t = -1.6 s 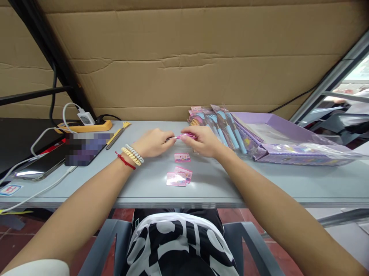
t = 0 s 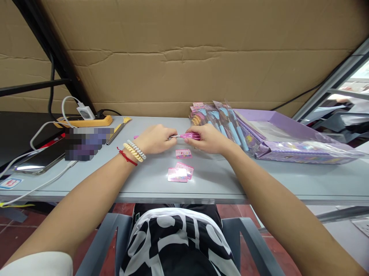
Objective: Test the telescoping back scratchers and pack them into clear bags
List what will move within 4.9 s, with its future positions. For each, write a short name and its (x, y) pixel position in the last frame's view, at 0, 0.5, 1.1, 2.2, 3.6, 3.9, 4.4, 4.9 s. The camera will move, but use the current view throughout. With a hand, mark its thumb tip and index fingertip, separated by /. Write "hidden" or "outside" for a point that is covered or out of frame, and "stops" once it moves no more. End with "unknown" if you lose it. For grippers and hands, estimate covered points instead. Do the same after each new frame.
pink telescoping back scratcher: (168, 137) (167, 134) (167, 135) (168, 135) (178, 124) (197, 102) (219, 102) (216, 105)
left hand: (174, 138)/(173, 142) (173, 136)/(167, 138) (174, 136)/(171, 140) (177, 136)/(175, 138) (181, 126)/(177, 131) (152, 112)/(150, 117) (123, 108)/(126, 110) (130, 112)/(129, 119)
right hand: (186, 140)/(188, 140) (186, 141)/(184, 137) (186, 140)/(187, 139) (187, 140)/(189, 141) (191, 119)/(190, 123) (258, 78)/(252, 97) (326, 96)/(320, 102) (325, 93)/(302, 104)

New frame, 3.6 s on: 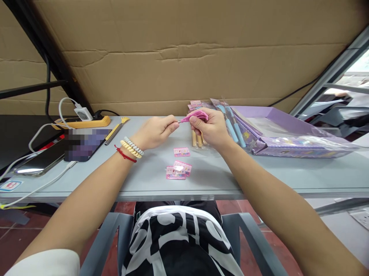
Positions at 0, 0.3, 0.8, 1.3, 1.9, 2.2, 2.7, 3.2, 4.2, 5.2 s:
pink telescoping back scratcher: (175, 123) (193, 100) (216, 100) (212, 103) (167, 129) (171, 130) (195, 120) (200, 127) (191, 131) (183, 135)
left hand: (178, 124)/(175, 130) (149, 112)/(147, 116) (121, 108)/(123, 110) (127, 112)/(127, 119) (181, 125)/(165, 133) (172, 133)/(164, 137) (174, 132)/(165, 136) (181, 139)/(171, 142) (171, 147)/(161, 149) (164, 130)/(161, 134)
right hand: (187, 117)/(187, 121) (252, 75)/(247, 94) (320, 90)/(315, 97) (320, 87)/(297, 99) (180, 129)/(190, 135) (185, 129)/(194, 135) (192, 120)/(190, 121) (181, 135)/(177, 133) (183, 133)/(198, 136) (181, 138)/(192, 144)

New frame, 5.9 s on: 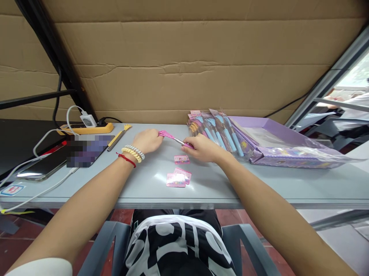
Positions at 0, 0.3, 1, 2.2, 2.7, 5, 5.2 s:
pink telescoping back scratcher: (182, 143) (183, 142) (183, 143) (194, 136) (199, 132) (164, 111) (159, 107)
left hand: (160, 135)/(157, 143) (163, 133)/(157, 143) (161, 134)/(157, 142) (167, 149)/(158, 150) (167, 151)/(159, 151) (159, 120)/(157, 129) (155, 118)/(155, 125)
right hand: (183, 148)/(190, 152) (184, 147)/(190, 150) (183, 147)/(191, 151) (193, 139)/(198, 142) (197, 138)/(204, 142) unknown

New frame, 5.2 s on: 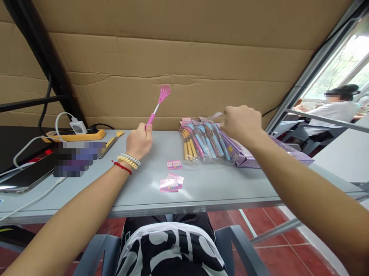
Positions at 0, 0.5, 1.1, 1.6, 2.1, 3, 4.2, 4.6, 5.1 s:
pink telescoping back scratcher: (153, 115) (160, 118) (204, 122) (189, 149) (186, 138) (182, 145) (191, 144) (187, 147) (177, 149)
clear plastic bag: (226, 120) (169, 147) (168, 148) (170, 149) (168, 150) (153, 147) (150, 145) stops
left hand: (149, 125)/(149, 132) (154, 128)/(153, 134) (176, 152)/(174, 151) (169, 160)/(175, 152) (168, 158)/(171, 145) (166, 147)/(167, 141) (163, 144)/(163, 141) (165, 147)/(166, 145) (170, 148)/(172, 147)
right hand: (224, 122)/(228, 119) (158, 149)/(164, 146) (200, 117)/(194, 132) (186, 165)/(198, 163) (192, 155)/(193, 152) (180, 155)/(192, 153) (190, 149)/(202, 153) (186, 150)/(195, 156) (179, 147)/(179, 145)

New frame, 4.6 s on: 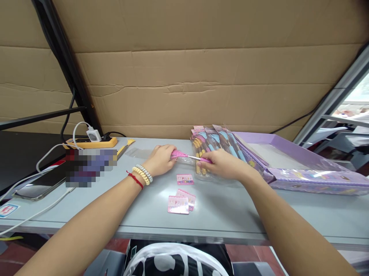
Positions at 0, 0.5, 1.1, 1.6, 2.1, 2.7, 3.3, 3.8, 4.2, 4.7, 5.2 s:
pink telescoping back scratcher: (199, 159) (187, 161) (191, 144) (177, 146) (172, 147) (174, 146) (172, 142) (175, 143) (178, 146) (179, 144) (181, 142)
clear plastic bag: (159, 155) (160, 154) (170, 128) (150, 126) (151, 134) (167, 138) (165, 134) (172, 139) (176, 142) (176, 140) (179, 136)
left hand: (175, 158)/(176, 156) (180, 159)/(182, 158) (176, 137)/(169, 138) (171, 132)/(167, 138) (165, 134)/(163, 138) (180, 142)/(177, 147) (185, 145)/(180, 150) (188, 147)/(184, 155) (190, 151)/(185, 159) (192, 155)/(187, 159) (193, 160)/(189, 160)
right hand: (198, 163)/(208, 170) (190, 160)/(190, 157) (195, 151)/(195, 153) (189, 163)/(190, 154) (192, 171)/(189, 159) (188, 173)/(198, 161) (189, 167)/(195, 165) (189, 164)/(197, 168) (188, 166)/(195, 170) (186, 172)/(193, 168) (188, 168)/(188, 171)

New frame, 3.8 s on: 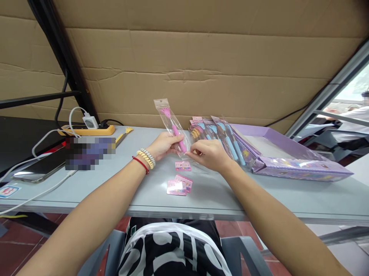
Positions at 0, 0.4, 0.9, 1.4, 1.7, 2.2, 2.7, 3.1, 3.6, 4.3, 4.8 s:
pink telescoping back scratcher: (175, 131) (177, 134) (178, 132) (180, 131) (181, 129) (181, 133) (184, 133) (185, 132) (181, 130) (186, 130) (189, 135)
clear plastic bag: (172, 127) (175, 130) (176, 128) (179, 125) (180, 122) (180, 128) (184, 129) (186, 128) (186, 119) (193, 123) (196, 132)
small pink label card: (183, 166) (183, 166) (183, 166) (183, 166) (183, 166) (183, 166) (183, 166) (183, 166) (182, 166) (195, 139) (225, 122)
left hand: (187, 135)/(182, 143) (189, 139)/(184, 147) (190, 143)/(186, 147) (191, 148)/(188, 148) (193, 142)/(190, 148) (192, 151)/(187, 150) (193, 155)/(189, 151) (186, 149)/(186, 141) (173, 143)/(177, 134) (173, 143)/(178, 136) (170, 142)/(177, 138)
right hand: (187, 151)/(194, 156) (186, 153)/(193, 157) (184, 159)/(191, 156) (186, 156)/(186, 158) (187, 154)/(188, 151) (186, 153)/(192, 145) (186, 154)/(189, 148) (189, 149)/(191, 145) (179, 168)/(186, 162) (197, 137)/(201, 146) (222, 128)/(225, 130)

